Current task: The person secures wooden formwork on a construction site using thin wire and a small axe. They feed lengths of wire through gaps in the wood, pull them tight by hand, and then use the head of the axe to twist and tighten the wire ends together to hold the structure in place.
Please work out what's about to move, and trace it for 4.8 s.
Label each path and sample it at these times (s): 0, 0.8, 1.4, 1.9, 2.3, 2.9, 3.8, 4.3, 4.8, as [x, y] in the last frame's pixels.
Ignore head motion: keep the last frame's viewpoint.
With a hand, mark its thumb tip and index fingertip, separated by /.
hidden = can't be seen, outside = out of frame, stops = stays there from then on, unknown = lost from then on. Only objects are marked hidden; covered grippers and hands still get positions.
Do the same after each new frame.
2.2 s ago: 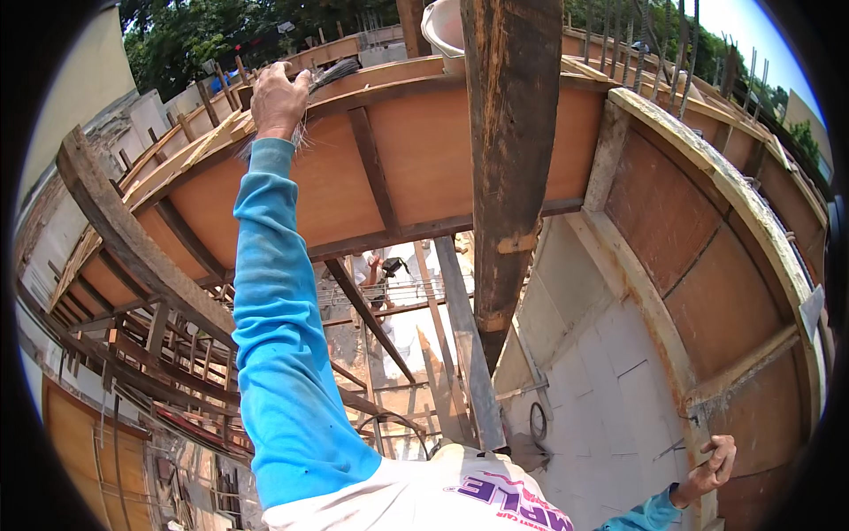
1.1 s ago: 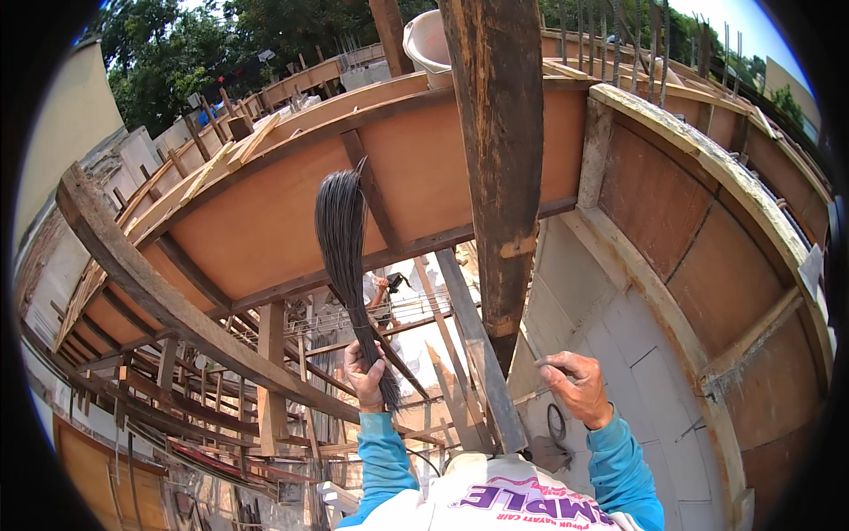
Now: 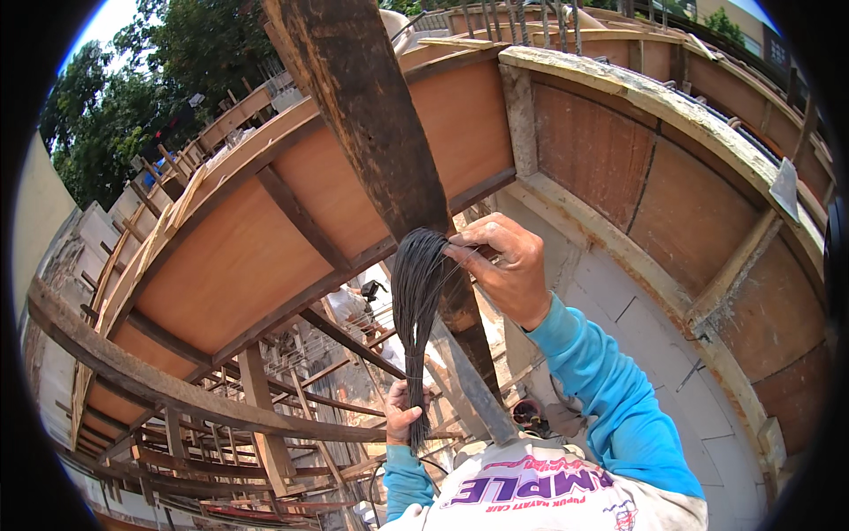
bundle of dark tie wire: [417, 316] [430, 316] [459, 337] [345, 376] [177, 227] [226, 154] hidden hidden hidden
thin wire strands: hidden [476, 270] [597, 190] [713, 193] [605, 328] [607, 349] [609, 377] [613, 314] [638, 325]
left hand: [421, 409]/[415, 384] [422, 408]/[415, 382] [413, 426]/[411, 396] [364, 462]/[354, 439] [203, 257]/[193, 254] [219, 167]/[193, 170] [609, 394]/[611, 407] [607, 354]/[605, 362] [628, 347]/[628, 355]
right hand: [454, 253]/[462, 243] [485, 276]/[484, 259] [634, 81]/[637, 82] [776, 157]/[768, 146] [619, 276]/[623, 279] [632, 380]/[636, 382] [602, 427]/[614, 418] [584, 441]/[579, 438] [583, 451]/[585, 452]

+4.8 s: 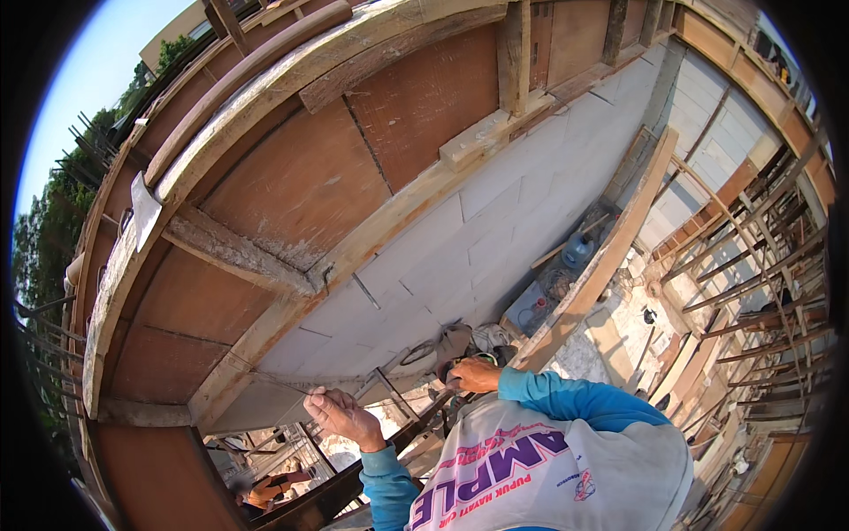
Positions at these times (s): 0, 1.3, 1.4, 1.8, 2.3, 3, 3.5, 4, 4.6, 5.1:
thin wire strands: [295, 385] [415, 263] [419, 253] [386, 177] [381, 181] [380, 186] [381, 189] [382, 187] [379, 186] [387, 193]
thin looped tie wire: hidden [558, 103] [558, 103] [546, 111] [544, 112] [540, 115] [547, 112] [546, 112] [552, 108] [605, 106]
left hand: [315, 399]/[327, 392] [408, 203]/[405, 204] [409, 201]/[405, 199] [405, 205]/[397, 208] stops
right hand: [454, 384]/[458, 378] [560, 136]/[563, 128] [551, 134]/[558, 123] [525, 132]/[523, 130] [521, 126]/[519, 124] [518, 128]/[515, 128] [525, 128]/[522, 126] [523, 127]/[520, 125] [537, 134]/[536, 140] [604, 158]/[613, 162]

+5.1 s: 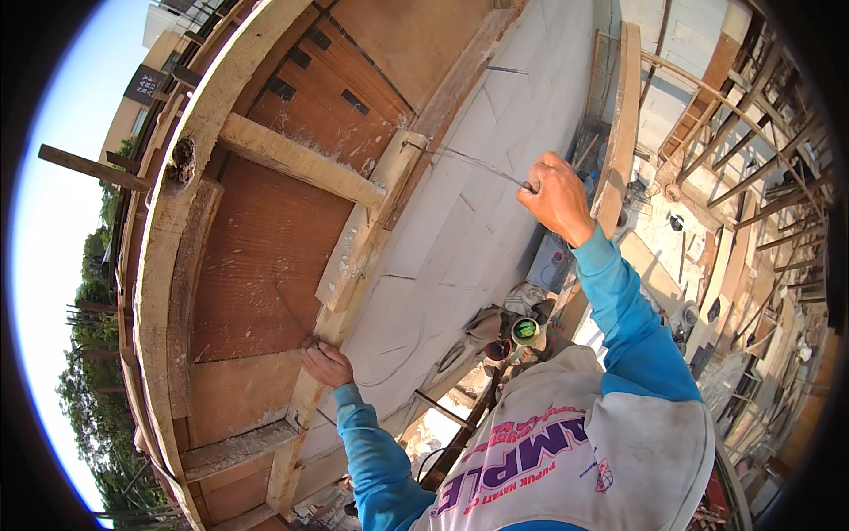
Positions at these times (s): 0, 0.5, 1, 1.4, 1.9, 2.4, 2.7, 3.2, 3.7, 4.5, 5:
thin wire strands: [308, 332] [369, 384] [374, 379] [378, 375] [380, 374] [378, 378] [375, 376] [576, 354] [599, 353] [586, 331] [546, 293]
thin looped tie wire: [475, 162] [457, 186] [465, 182] [457, 178] [470, 186] [482, 209] [520, 187] [497, 229] [533, 226] [504, 241] [508, 225]
left hand: [324, 344]/[320, 342] [324, 338]/[322, 334] [327, 338]/[324, 334] [327, 337]/[324, 334] [328, 338]/[325, 337] [325, 340]/[322, 337] [317, 349]/[317, 343] [572, 358]/[570, 337] [589, 357]/[585, 355] [561, 336]/[561, 334] [561, 306]/[560, 310]
right hand: [528, 187]/[543, 188] [516, 204]/[517, 208] [505, 186]/[511, 206] [534, 175]/[522, 198] [519, 226]/[513, 236] [576, 257]/[569, 265] [638, 281]/[630, 292] [599, 358]/[602, 359] [620, 364]/[619, 358] [615, 338]/[619, 334] [584, 289]/[573, 280]

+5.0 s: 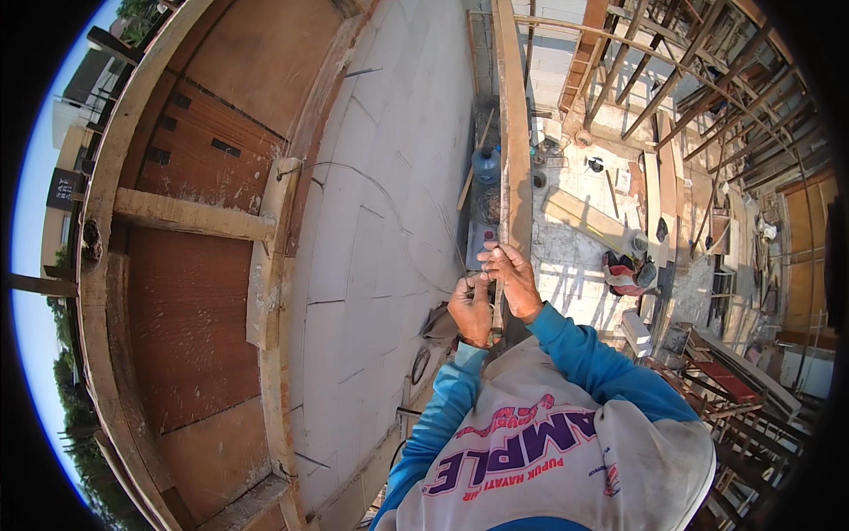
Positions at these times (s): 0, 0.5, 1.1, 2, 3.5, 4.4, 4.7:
thin wire strands: [464, 268] [351, 267] [402, 264] [368, 287] [359, 220] [377, 230] [369, 227]
thin looped tie wire: [391, 212] [284, 187] stops
left hand: [485, 276]/[486, 280] [365, 250]/[370, 251] [354, 266]/[387, 290] [287, 352]/[304, 348] [361, 226]/[374, 232] [380, 236]/[393, 241] [375, 246]/[385, 252]
right hand: [500, 250]/[488, 246] [491, 195]/[483, 199] [411, 195]/[410, 199] [333, 195]/[335, 201] [312, 189]/[311, 190] [317, 205]/[316, 207] [324, 196]/[318, 189]

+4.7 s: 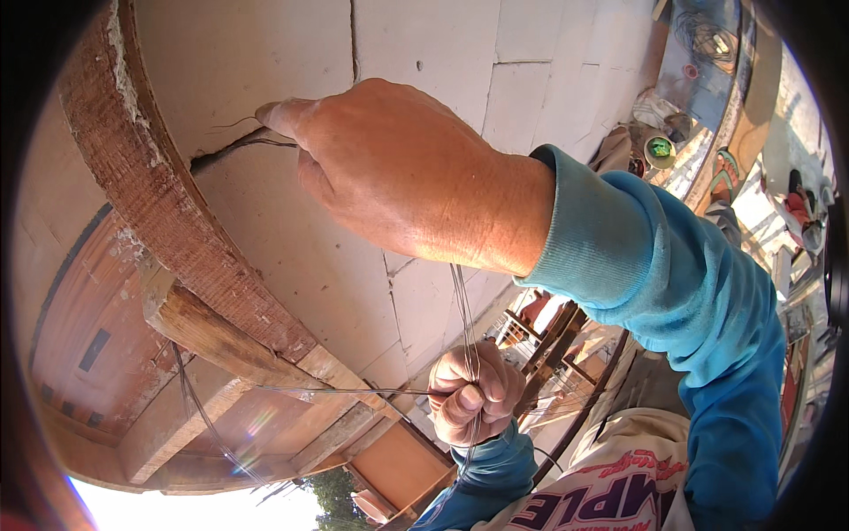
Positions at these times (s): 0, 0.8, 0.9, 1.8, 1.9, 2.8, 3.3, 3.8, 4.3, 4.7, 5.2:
thin wire strands: [464, 319] [526, 408] [544, 368] [533, 395] [527, 404] [517, 419] [527, 418] [526, 411] [506, 399] [527, 410] [514, 451]
thin looped tie wire: [194, 398] [194, 398] [194, 398] [259, 470] [255, 472] [260, 459] [263, 453] [267, 435] [300, 436] [304, 447] [302, 476]
left hand: [463, 392]/[489, 391] [525, 368]/[544, 359] [601, 372]/[603, 331] [588, 416]/[601, 408] [561, 434]/[583, 426] [562, 445]/[582, 433] [557, 440]/[576, 429] [567, 425]/[583, 416] [531, 413]/[551, 401] [542, 424]/[572, 404] [549, 465]/[574, 446]
right hand: [340, 171]/[327, 132] [693, 312]/[692, 301] [684, 340]/[683, 328] [616, 439]/[621, 428] [607, 447]/[609, 434] [596, 474]/[586, 464] [601, 458]/[592, 456] [591, 459]/[610, 455] [679, 437]/[674, 423] [700, 416]/[662, 392] [667, 407]/[636, 370]

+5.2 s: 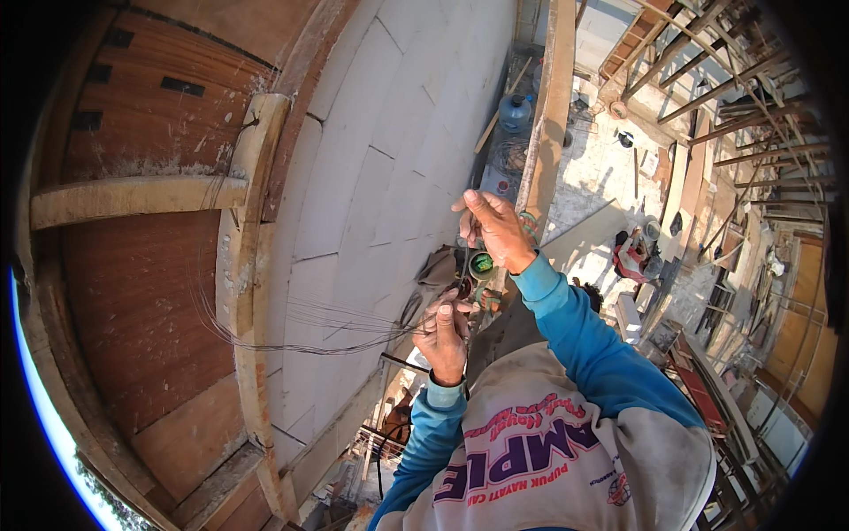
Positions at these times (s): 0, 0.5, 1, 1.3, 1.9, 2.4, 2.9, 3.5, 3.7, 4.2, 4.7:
thin wire strands: [418, 325] [407, 279] [360, 232] [367, 217] [375, 203] [376, 198] [349, 198] [366, 175] [377, 179] [370, 175] [372, 152]
thin looped tie wire: [225, 337] [232, 345] [271, 127] stops
left hand: [449, 305]/[459, 294] [436, 256]/[430, 242] [250, 329]/[250, 316] [197, 328]/[189, 317] [196, 337]/[191, 328] [193, 337]/[185, 331] [199, 334]/[195, 329] [209, 335]/[209, 323] [215, 334]/[212, 324] [223, 333]/[221, 323] [226, 328]/[225, 321]
right hand: [476, 190]/[461, 209] [420, 206]/[413, 198] [348, 158]/[350, 157] [337, 154]/[340, 150] [333, 148]/[336, 147] [326, 137]/[326, 142] [304, 134]/[303, 135] [302, 115]/[302, 112] [315, 124]/[313, 131] [320, 133]/[312, 136] [317, 123]/[312, 129]

